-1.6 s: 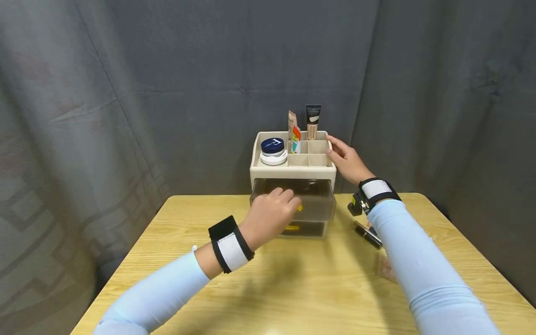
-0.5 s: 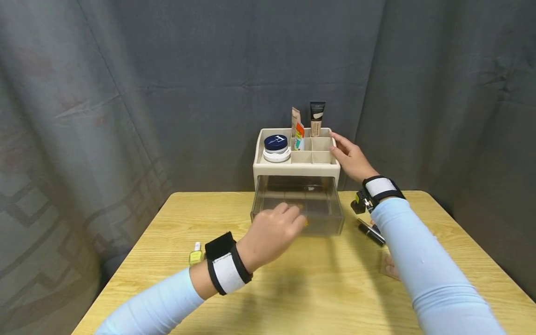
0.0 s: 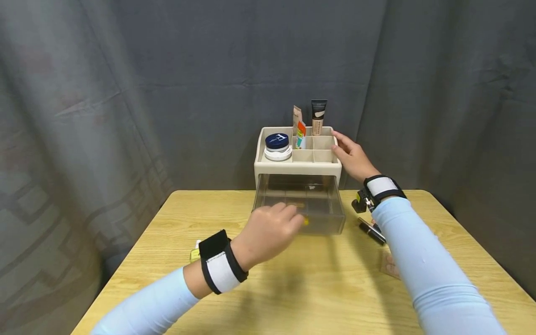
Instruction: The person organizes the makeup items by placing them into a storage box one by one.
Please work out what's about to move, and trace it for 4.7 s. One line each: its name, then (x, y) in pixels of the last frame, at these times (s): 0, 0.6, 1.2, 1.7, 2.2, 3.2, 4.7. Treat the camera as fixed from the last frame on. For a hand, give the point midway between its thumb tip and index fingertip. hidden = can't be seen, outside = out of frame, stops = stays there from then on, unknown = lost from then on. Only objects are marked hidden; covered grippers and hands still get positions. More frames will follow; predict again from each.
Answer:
left hand: (296, 222) (264, 217) (226, 231) (218, 251) (214, 260) (215, 262) unknown

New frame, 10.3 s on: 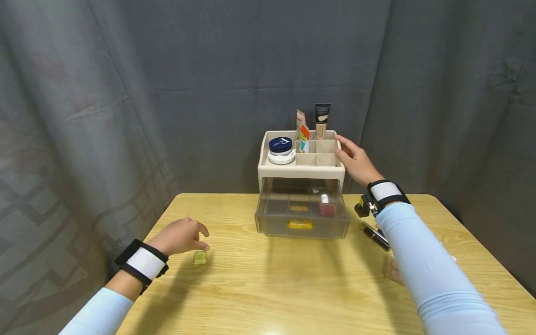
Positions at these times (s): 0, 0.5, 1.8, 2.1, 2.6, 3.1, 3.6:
yellow nail polish bottle: (200, 257) (200, 257) (204, 255) (205, 253) (214, 231) (233, 199) hidden
left hand: (209, 247) (204, 260) (205, 264) (206, 260) (218, 238) (238, 208) unknown

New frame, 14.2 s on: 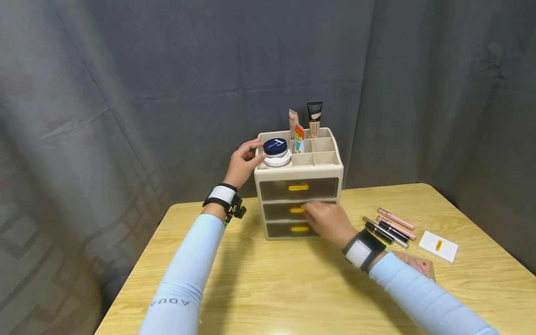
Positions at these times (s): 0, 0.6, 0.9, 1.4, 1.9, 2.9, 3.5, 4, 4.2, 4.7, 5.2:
translucent drawer with yellow handle: (296, 211) (299, 221) (301, 226) (301, 233) stops
right hand: (308, 213) (311, 227) (311, 238) (313, 251) (315, 255) (354, 223) (391, 203) (400, 212) (401, 216) (403, 221) (402, 216)

